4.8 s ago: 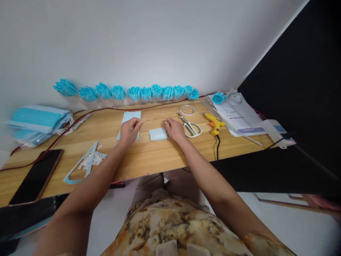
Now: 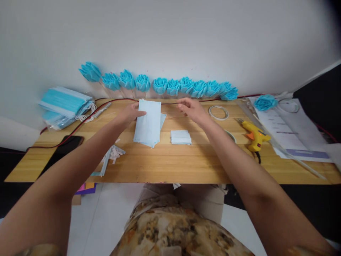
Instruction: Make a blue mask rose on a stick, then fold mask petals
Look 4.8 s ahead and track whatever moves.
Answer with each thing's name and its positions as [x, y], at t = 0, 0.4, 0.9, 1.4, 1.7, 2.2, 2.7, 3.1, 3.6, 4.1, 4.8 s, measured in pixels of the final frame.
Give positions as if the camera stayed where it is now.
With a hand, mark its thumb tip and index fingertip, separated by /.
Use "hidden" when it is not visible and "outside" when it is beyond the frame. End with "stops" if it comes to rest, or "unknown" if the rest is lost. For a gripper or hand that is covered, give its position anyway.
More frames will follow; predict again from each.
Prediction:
stack of trimmed pale blue masks: [149, 122] [150, 127] [147, 127] [149, 100] [155, 106] [143, 120] [142, 124] stops
white-handled scissors: [230, 136] [230, 136] [230, 136] [230, 136] [230, 136] [230, 136] [230, 136] [217, 124] [203, 118] [214, 124] [216, 126]
thin wooden stick: [172, 104] [173, 111] hidden hidden hidden hidden hidden hidden hidden hidden hidden
left hand: [147, 114]/[148, 107] [153, 119]/[157, 113] [151, 119]/[148, 107] [149, 102]/[148, 94] [155, 112]/[153, 108] [141, 119]/[142, 112] [138, 115]/[136, 99] [188, 140]/[191, 126] [177, 131]/[180, 130] [172, 127]/[176, 125] [173, 141]/[179, 145]
right hand: [178, 105]/[176, 103] [179, 115]/[175, 112] [162, 120]/[162, 118] [159, 103]/[157, 82] [159, 114]/[155, 103] [166, 108]/[163, 100] [224, 124]/[222, 116] [213, 133]/[215, 130] [206, 131]/[204, 121] [216, 131]/[214, 128] [185, 134]/[185, 136]

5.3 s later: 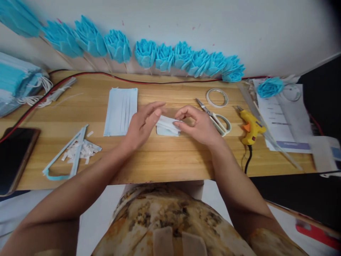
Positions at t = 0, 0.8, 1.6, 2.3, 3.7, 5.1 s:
small blue and white mask piece: [168, 124] [166, 119] [159, 111] [161, 114] [165, 115] [165, 114]
left hand: [160, 109]/[165, 104] [170, 118]/[166, 117] [163, 111]/[162, 109] [167, 115]/[166, 112] [165, 119]/[161, 101] [165, 112]/[166, 116]
right hand: [175, 122]/[175, 119] [176, 114]/[174, 113] [177, 118]/[172, 111] [173, 118]/[174, 119] [170, 121]/[170, 101] [175, 120]/[173, 116]

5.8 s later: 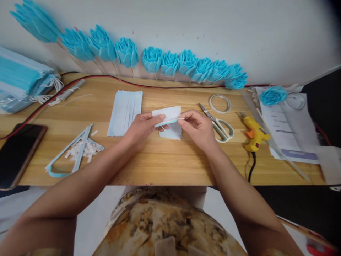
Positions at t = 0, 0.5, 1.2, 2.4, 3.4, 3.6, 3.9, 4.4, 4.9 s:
left hand: [169, 116]/[169, 117] [170, 117]/[171, 119] [170, 123]/[169, 107] [170, 117]/[165, 126] [170, 119]/[166, 128] [169, 116]/[167, 123] [168, 116]/[164, 123] [171, 117]/[163, 127] [174, 118]/[165, 130]
right hand: [178, 121]/[178, 122] [179, 120]/[182, 121] [177, 121]/[177, 108] [176, 121]/[169, 116] [177, 119]/[171, 109] [180, 124]/[176, 104] [170, 134]/[162, 125] [172, 125]/[168, 125] [173, 123]/[175, 123]

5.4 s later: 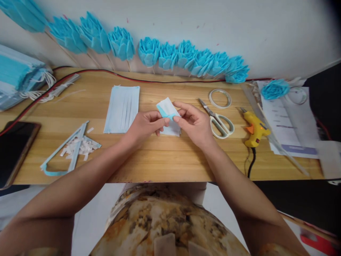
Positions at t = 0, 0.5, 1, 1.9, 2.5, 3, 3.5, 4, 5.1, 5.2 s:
small blue and white mask piece: [168, 110] [171, 114] [172, 114] [172, 125] [174, 125] [171, 124] [171, 123] [169, 124] [174, 120] [173, 121]
right hand: [173, 118]/[171, 105] [171, 119]/[169, 115] [171, 120]/[171, 117] [173, 121]/[174, 120] [171, 121]/[172, 121] [178, 122]/[174, 121] [177, 122]/[175, 122] [176, 123]/[172, 124] [171, 122]/[179, 126] [170, 122]/[178, 126]

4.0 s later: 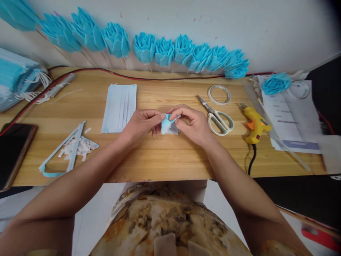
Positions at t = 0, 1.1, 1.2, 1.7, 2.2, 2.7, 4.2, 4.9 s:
small blue and white mask piece: [167, 122] [171, 118] [171, 119] [170, 117] [168, 114] [166, 113] [168, 120] [169, 119]
left hand: [173, 116]/[164, 126] [170, 111]/[165, 125] [172, 115]/[165, 124] [166, 115]/[164, 124] [165, 112]/[163, 122] [162, 110]/[163, 120] [173, 113]/[165, 127] [166, 113]/[162, 124]
right hand: [173, 121]/[170, 122] [168, 120]/[177, 123] [167, 120]/[176, 124] [175, 109]/[176, 124] [176, 108]/[178, 111] [178, 109]/[178, 112] [174, 117]/[169, 117] [173, 113]/[169, 101]

